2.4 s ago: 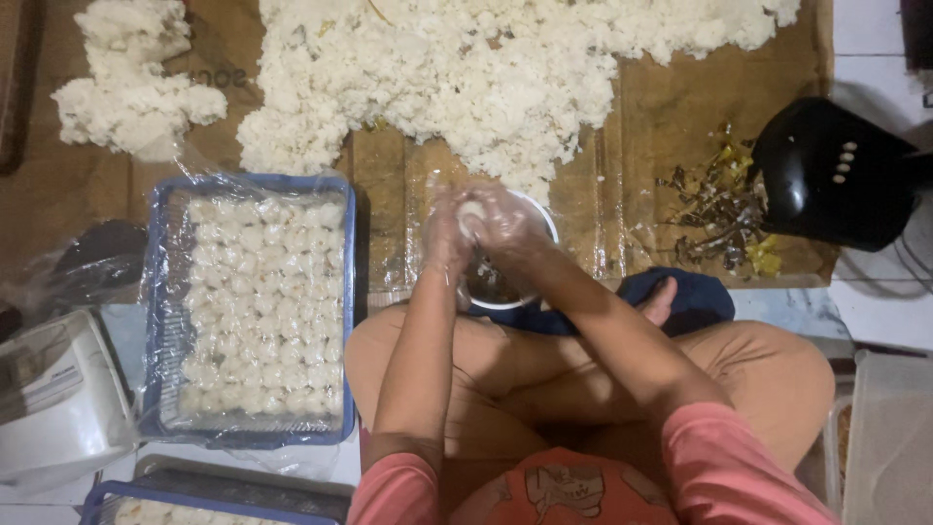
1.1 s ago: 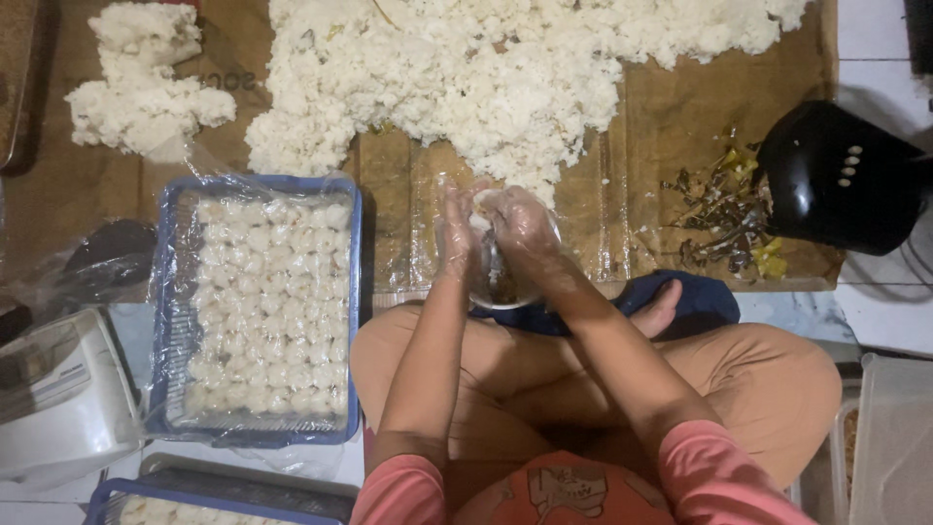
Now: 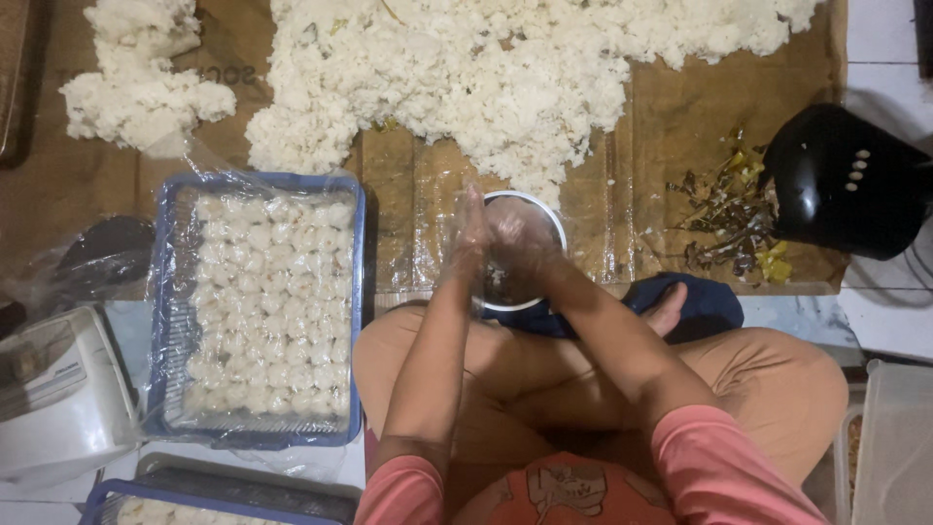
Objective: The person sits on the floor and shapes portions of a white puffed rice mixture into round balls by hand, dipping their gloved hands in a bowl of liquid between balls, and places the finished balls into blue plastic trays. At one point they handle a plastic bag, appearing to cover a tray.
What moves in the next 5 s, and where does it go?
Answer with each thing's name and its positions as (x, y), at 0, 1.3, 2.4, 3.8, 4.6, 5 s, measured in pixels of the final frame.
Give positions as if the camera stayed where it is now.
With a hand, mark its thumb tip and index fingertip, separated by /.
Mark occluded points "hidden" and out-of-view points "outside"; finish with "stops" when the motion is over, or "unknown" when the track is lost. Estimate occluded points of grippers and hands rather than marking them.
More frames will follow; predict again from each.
left hand: (467, 187)/(471, 193) (466, 187)/(481, 198) (351, 219)/(343, 220) (465, 191)/(467, 191) (437, 182)/(481, 182) (481, 195)/(482, 190)
right hand: (479, 224)/(473, 214) (496, 212)/(489, 197) (572, 156)/(565, 128) (552, 210)/(548, 199) (509, 185)/(510, 170) (556, 155)/(559, 151)

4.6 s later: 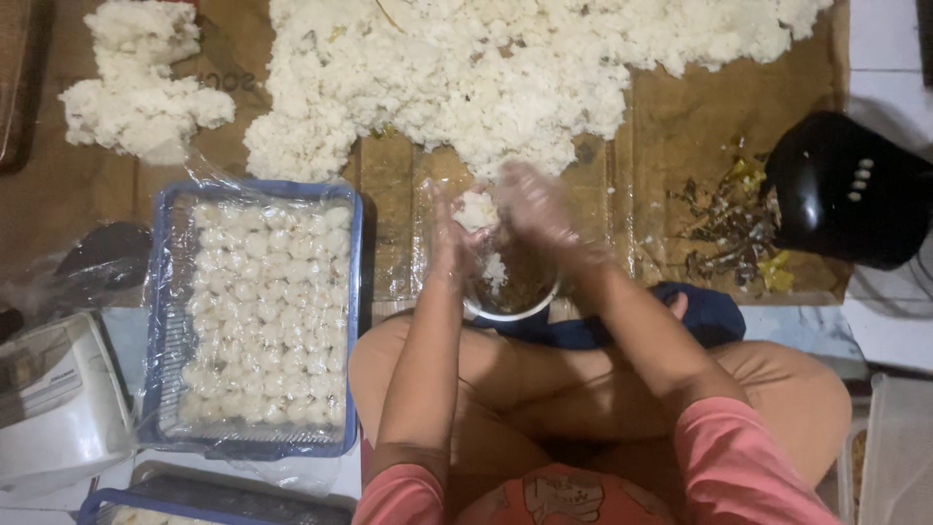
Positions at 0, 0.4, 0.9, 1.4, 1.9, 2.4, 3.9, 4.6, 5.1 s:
white rice ball: (475, 211) (482, 215) (482, 219) (456, 206) (476, 212) (481, 211) hidden hidden hidden
left hand: (436, 188)/(481, 189) (481, 202)/(481, 196) (460, 195)/(482, 201) (459, 202)/(453, 192) (469, 205)/(473, 197) (476, 211)/(479, 187) (467, 194)/(472, 209) (471, 196)/(490, 200) (462, 203)/(471, 205)
right hand: (508, 192)/(510, 176) (557, 161)/(560, 157) (492, 203)/(483, 195) (501, 276)/(503, 271) (506, 233)/(503, 232) (508, 207)/(500, 201) (478, 228)/(469, 216) (485, 225)/(469, 210) (472, 154)/(480, 118)

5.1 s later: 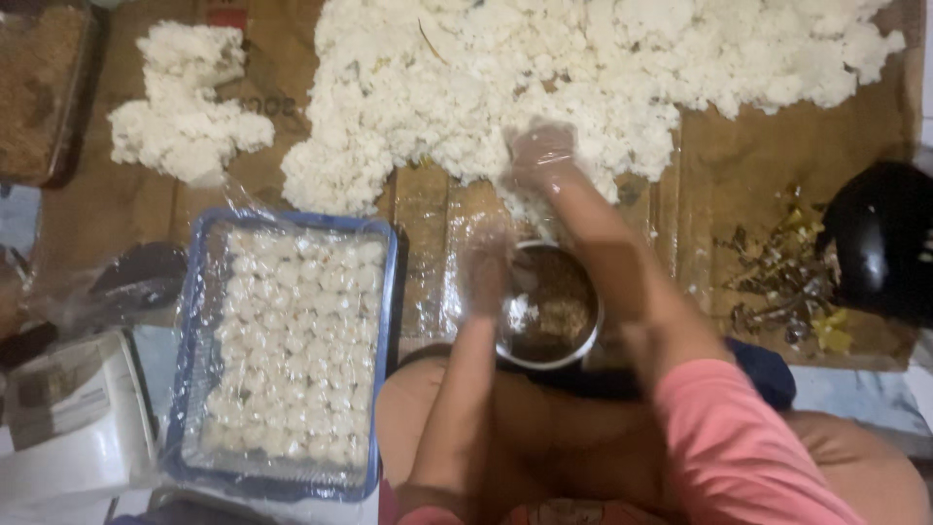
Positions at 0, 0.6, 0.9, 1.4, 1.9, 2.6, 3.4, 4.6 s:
large loose clump of white rice: (590, 168) (602, 164) (613, 168) (602, 166) (587, 181) (600, 189) (614, 175) (584, 167)
left hand: (493, 232)/(502, 234) (524, 257)/(527, 255) (525, 254)/(513, 257) (517, 251)/(475, 222) (528, 260)/(520, 268) (525, 246)/(520, 276) (339, 249)/(314, 240) (595, 203)/(584, 195)
right hand: (505, 181)/(515, 145) (526, 206)/(527, 188) (610, 218)/(610, 201) (576, 204)/(568, 172) (593, 104)/(624, 73) (655, 123)/(673, 103) (651, 198)/(668, 168) (604, 213)/(603, 197)

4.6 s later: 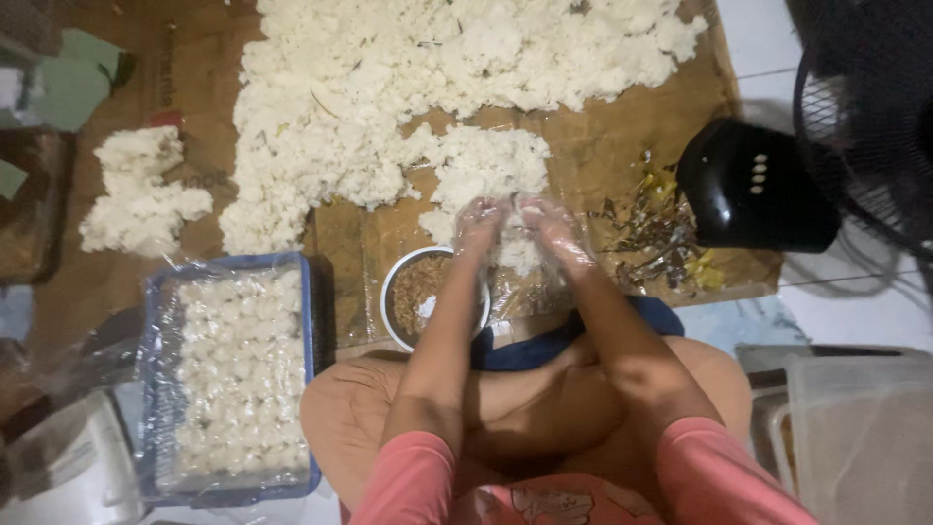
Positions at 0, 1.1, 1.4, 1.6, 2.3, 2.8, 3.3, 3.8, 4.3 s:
left hand: (509, 206)/(502, 202) (498, 212)/(493, 215) (495, 226)/(496, 228) (492, 228)/(492, 230) (451, 221)/(453, 215) (472, 222)/(469, 221) (469, 224)/(467, 223) (469, 223)/(470, 213) (477, 216)/(475, 214)
right hand: (518, 213)/(515, 200) (509, 222)/(512, 207) (507, 226)/(513, 210) (512, 221)/(510, 212) (538, 217)/(523, 198) (480, 224)/(474, 218) (496, 215)/(484, 215) (487, 217)/(480, 201) (476, 223)/(476, 211)

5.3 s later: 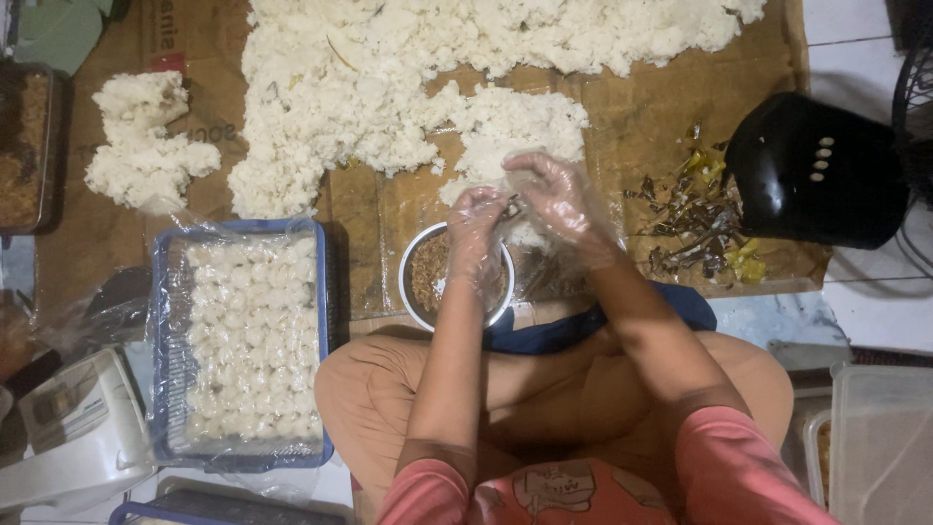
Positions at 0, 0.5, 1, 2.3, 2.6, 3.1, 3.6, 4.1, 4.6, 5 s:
large loose clump of white rice: (518, 139) (518, 139) (518, 139) (518, 139) (518, 161) (512, 164) (513, 162) (515, 164) (516, 155) (517, 148)
left hand: (503, 197)/(493, 193) (499, 203)/(486, 195) (490, 198)/(477, 195) (421, 215)/(419, 207) (428, 213)/(427, 210) (419, 212)/(415, 208) (445, 215)/(430, 210) (452, 209)/(452, 205) (525, 177)/(529, 165) (515, 183)/(517, 176)
right hand: (518, 184)/(510, 168) (516, 194)/(509, 191) (506, 208)/(504, 200) (547, 241)/(547, 234) (562, 226)/(562, 217) (574, 189)/(574, 174) (556, 190)/(569, 171) (568, 140)/(566, 139) (555, 175)/(551, 149) (532, 184)/(534, 162)

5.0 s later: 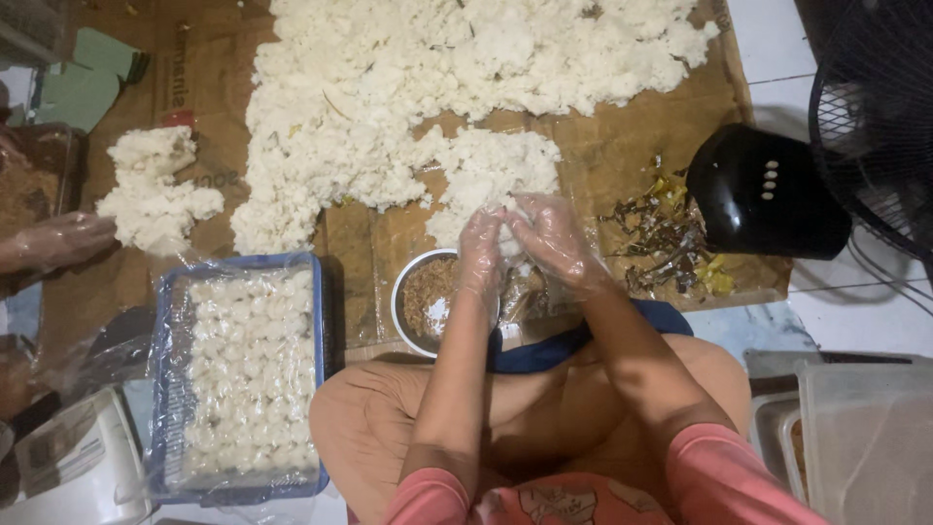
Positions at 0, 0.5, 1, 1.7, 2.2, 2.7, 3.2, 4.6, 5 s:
left hand: (499, 214)/(500, 208) (481, 221)/(487, 217) (502, 223)/(502, 218) (492, 223)/(503, 226) (483, 208)/(491, 210) (512, 207)/(503, 197) (518, 215)/(517, 204) (474, 209)/(464, 201) (503, 213)/(495, 203)
right hand: (513, 214)/(514, 194) (526, 200)/(531, 186) (508, 228)/(510, 225) (518, 231)/(512, 227) (524, 224)/(519, 207) (520, 217)/(521, 201) (523, 229)/(520, 235) (529, 229)/(526, 221) (520, 219)/(522, 210)

